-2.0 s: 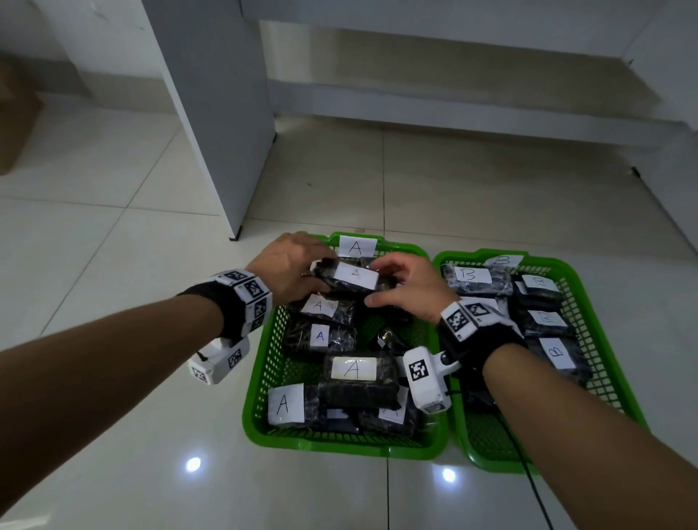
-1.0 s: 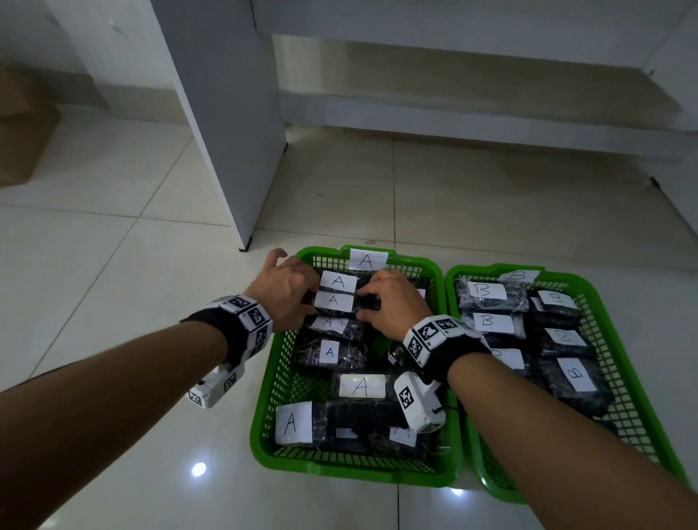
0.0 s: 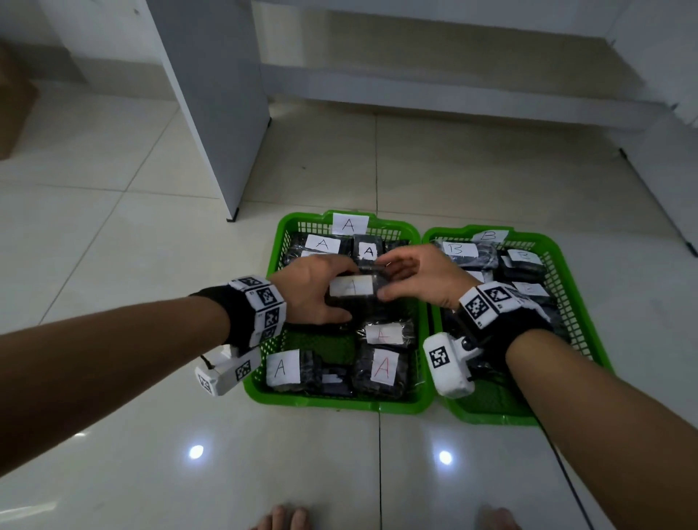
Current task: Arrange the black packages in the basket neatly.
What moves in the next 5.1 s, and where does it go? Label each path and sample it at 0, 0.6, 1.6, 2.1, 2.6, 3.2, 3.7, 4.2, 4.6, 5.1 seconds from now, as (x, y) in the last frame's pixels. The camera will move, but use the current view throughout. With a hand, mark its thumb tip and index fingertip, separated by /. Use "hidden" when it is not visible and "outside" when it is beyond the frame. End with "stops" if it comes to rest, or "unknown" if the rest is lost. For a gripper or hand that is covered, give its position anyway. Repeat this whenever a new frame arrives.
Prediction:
large black package with cream A label: (354, 291) (328, 265) (384, 297) (383, 301) (370, 296) hidden hidden (376, 299) (376, 299) hidden
oblong black package with red A label: (386, 333) (376, 338) (420, 280) (420, 280) (402, 277) (366, 305) (369, 288) (381, 269) (392, 258) (367, 291)
small black package with blue A label: hidden hidden hidden hidden hidden hidden hidden (350, 261) (348, 253) (326, 249)
left hand: (351, 317)/(357, 275) (322, 288)/(323, 246) (378, 313)/(377, 287) (371, 312)/(381, 279) (368, 294)/(370, 276) (345, 305)/(350, 257) (340, 301)/(345, 245) (365, 290)/(365, 250) (340, 266)/(338, 236) (319, 261)/(314, 234)
right hand: (381, 296)/(376, 269) (367, 345)/(378, 322) (402, 275)/(416, 275) (405, 271)/(418, 273) (389, 265)/(396, 270) (349, 294)/(359, 300) (358, 281)/(366, 267) (379, 263)/(376, 253) (394, 253)/(383, 234) (356, 298)/(363, 273)

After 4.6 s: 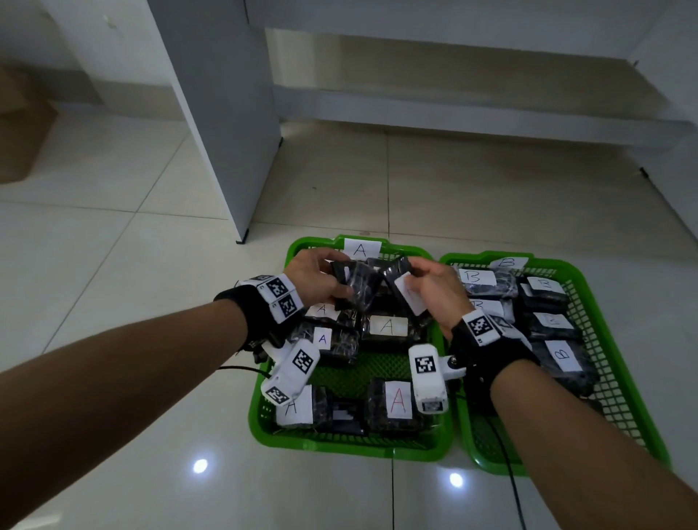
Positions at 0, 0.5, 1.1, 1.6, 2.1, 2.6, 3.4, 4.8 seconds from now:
oblong black package with red A label: (407, 290) (381, 323) (384, 321) (393, 320) stops
small black package with wide A label: (382, 276) (382, 276) (382, 276) (382, 278) (390, 268) (389, 237) (404, 242) (395, 267)
small black package with blue A label: (360, 282) (338, 277) (338, 284) (343, 277) (347, 276) (355, 237) (341, 241) (360, 243)
left hand: (352, 296)/(350, 264) (331, 291)/(325, 261) (332, 295)/(325, 267) (339, 291)/(337, 265) (354, 278)/(352, 264) (365, 236)/(360, 226) (344, 232)/(338, 228) (345, 254)/(349, 240)
right hand: (408, 283)/(397, 262) (368, 329)/(376, 302) (382, 334)/(379, 303) (371, 308)/(377, 266) (411, 275)/(405, 277) (390, 241)/(398, 223) (405, 250)/(406, 231) (403, 255)/(402, 240)

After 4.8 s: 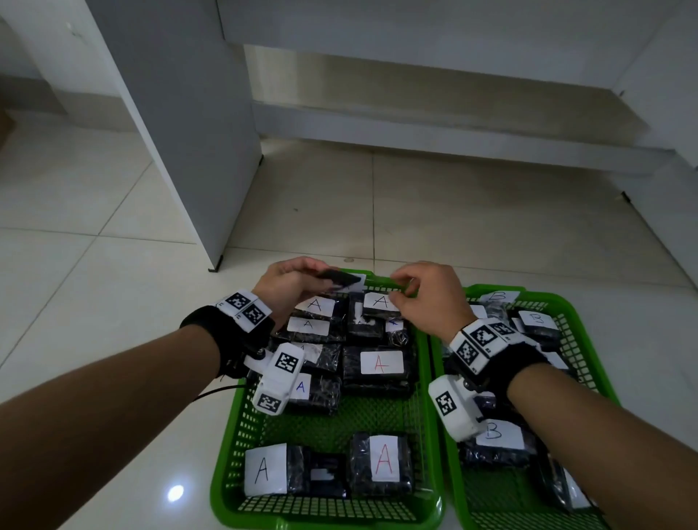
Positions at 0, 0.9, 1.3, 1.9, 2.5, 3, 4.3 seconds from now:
squarish black package with red A label: (381, 461) (381, 461) (381, 461) (381, 461) (382, 462) (378, 414) (378, 422)
small black package with blue A label: (342, 280) (341, 295) (343, 300) (341, 298) stops
tiny square black package labeled A: hidden hidden hidden hidden hidden (381, 484) (389, 436)
wide black package with blue A label: (310, 389) (310, 389) (310, 389) (310, 389) (317, 397) (323, 404) (306, 392)
left hand: (326, 291)/(330, 275) (327, 293)/(335, 278) (342, 305)/(340, 285) (344, 320)/(340, 313) (318, 434)/(324, 435) (307, 409)/(328, 393) (329, 461)/(333, 453)
right hand: (389, 292)/(387, 275) (383, 320)/(385, 303) (388, 312)/(375, 296) (369, 345)/(370, 346) (385, 498)/(391, 451) (386, 441)/(389, 422) (385, 422)/(385, 406)

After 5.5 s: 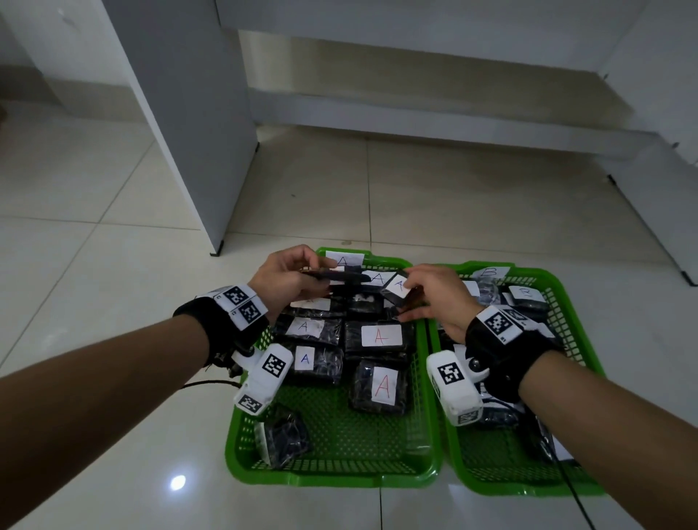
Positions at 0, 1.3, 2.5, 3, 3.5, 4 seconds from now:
flat black package with red A label: (336, 275) (398, 304) (385, 310) stops
tiny square black package labeled A: (397, 288) (389, 281) (404, 281) (351, 282) (314, 285) (300, 275)
left hand: (323, 292)/(316, 274) (364, 301)/(380, 263) (374, 325)/(381, 281) (349, 294)/(353, 259) (309, 293)/(315, 257) (306, 287)/(295, 255)
right hand: (406, 285)/(401, 285) (381, 266)/(379, 273) (409, 272)/(413, 278) (363, 275)/(363, 275) (325, 287)/(329, 277) (336, 295)/(342, 281)

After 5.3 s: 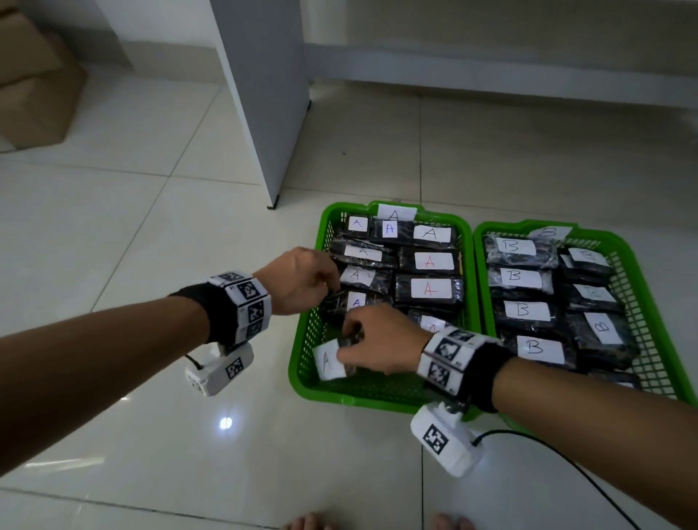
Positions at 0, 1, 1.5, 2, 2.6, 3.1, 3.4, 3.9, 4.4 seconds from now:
flat black package with red A label: (431, 261) (431, 261) (431, 261) (431, 261) (431, 261) (431, 261) (431, 261) (431, 261) (444, 250)
black package with big square A label: (335, 358) (363, 345) stops
left hand: (323, 288)/(337, 289) (358, 367)/(361, 320) (351, 255)/(354, 245) (345, 256)/(340, 236) (349, 258)/(362, 221) (349, 242)/(341, 215) (352, 242)/(342, 224) (364, 238)/(354, 225) (423, 246)/(417, 246)
right hand: (340, 352)/(347, 342) (373, 364)/(375, 338) (362, 367)/(372, 323) (376, 255)/(380, 248) (376, 258)/(383, 238) (428, 244)/(439, 232) (470, 277)/(489, 276) (468, 272)/(488, 278) (449, 243)/(459, 252)

